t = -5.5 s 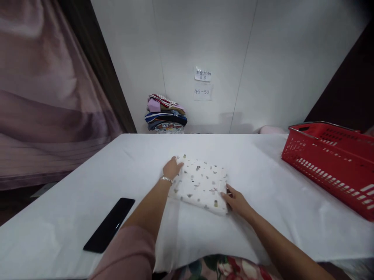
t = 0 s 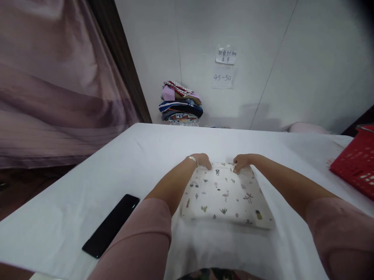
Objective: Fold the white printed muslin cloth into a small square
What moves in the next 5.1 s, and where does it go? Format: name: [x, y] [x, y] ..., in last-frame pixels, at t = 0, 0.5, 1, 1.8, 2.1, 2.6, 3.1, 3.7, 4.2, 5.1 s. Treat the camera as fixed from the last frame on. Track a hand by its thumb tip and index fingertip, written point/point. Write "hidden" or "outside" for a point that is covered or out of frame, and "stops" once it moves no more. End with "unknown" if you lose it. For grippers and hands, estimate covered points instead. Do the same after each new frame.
white printed muslin cloth: [225, 194] [225, 194] [230, 161] [223, 190] [222, 188] [222, 189] [219, 187] stops
right hand: [236, 173]/[234, 167] [245, 171]/[240, 164] [265, 181]/[252, 172] [255, 206]/[246, 204] [248, 205]/[245, 204] [251, 205]/[249, 207] [253, 201]/[251, 205] [260, 208]/[252, 202] [265, 203]/[258, 203] [264, 207]/[258, 205]

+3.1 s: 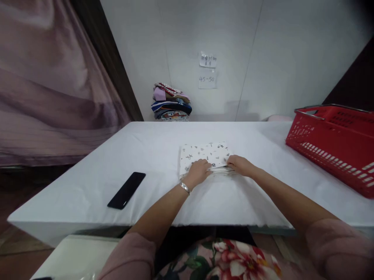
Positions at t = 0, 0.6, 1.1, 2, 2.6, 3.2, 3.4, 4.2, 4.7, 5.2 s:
left hand: [211, 172]/[211, 168] [219, 166]/[218, 169] [219, 169]/[219, 170] [223, 166]/[224, 170] [225, 169]/[224, 172] [225, 167]/[224, 171] [227, 171]/[224, 174] [227, 172]/[225, 169] [230, 172]/[229, 168] [234, 169]/[232, 166]
right hand: [229, 164]/[228, 168] [233, 167]/[228, 165] [237, 164]/[232, 165] [236, 166]/[232, 166] [237, 167]/[235, 170] [237, 164]/[236, 168] [238, 168]/[237, 172] [238, 164]/[235, 165] [238, 167]/[233, 167] [236, 171]/[236, 170]

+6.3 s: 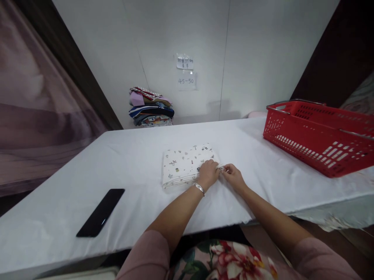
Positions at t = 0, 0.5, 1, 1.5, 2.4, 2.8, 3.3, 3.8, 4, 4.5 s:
left hand: [218, 169]/[218, 168] [220, 166]/[219, 169] [220, 163]/[218, 168] [221, 169]/[221, 171] [169, 185]/[172, 182] [167, 187]/[170, 184] [176, 166]/[176, 161] [178, 164]/[174, 158] [179, 158]/[175, 154] [180, 156]/[176, 151]
right hand: [222, 171]/[224, 169] [223, 170]/[221, 169] [222, 166]/[218, 166] [222, 164]/[222, 166] [221, 164]/[221, 164] [220, 169]/[219, 169] [204, 163]/[201, 159] [200, 160]/[202, 152] [196, 156]/[198, 149] [195, 153]/[198, 147]

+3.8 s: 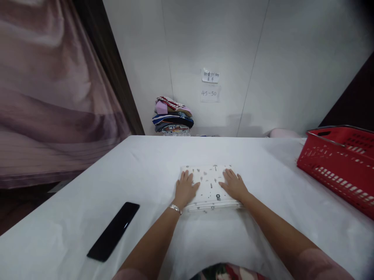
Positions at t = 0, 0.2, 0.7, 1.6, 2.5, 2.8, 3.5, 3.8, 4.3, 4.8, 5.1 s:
white printed muslin cloth: [210, 187] [209, 187] [210, 189] [214, 190] [209, 169] stops
left hand: [197, 184]/[193, 175] [199, 177]/[194, 171] [200, 174]/[195, 167] [190, 166]/[184, 166] [201, 178]/[201, 176] [205, 181]/[206, 180] [205, 182]/[207, 183] [209, 183]/[209, 181] [209, 182]/[209, 184] [213, 184]/[213, 183] [221, 185]/[220, 181]
right hand: [221, 183]/[223, 173] [217, 178]/[220, 169] [216, 174]/[218, 166] [225, 167]/[228, 161] [227, 177]/[223, 177] [232, 180]/[228, 180] [233, 184]/[230, 186] [233, 183]/[230, 185] [235, 185]/[233, 188] [237, 186]/[232, 182] [239, 186]/[235, 181]

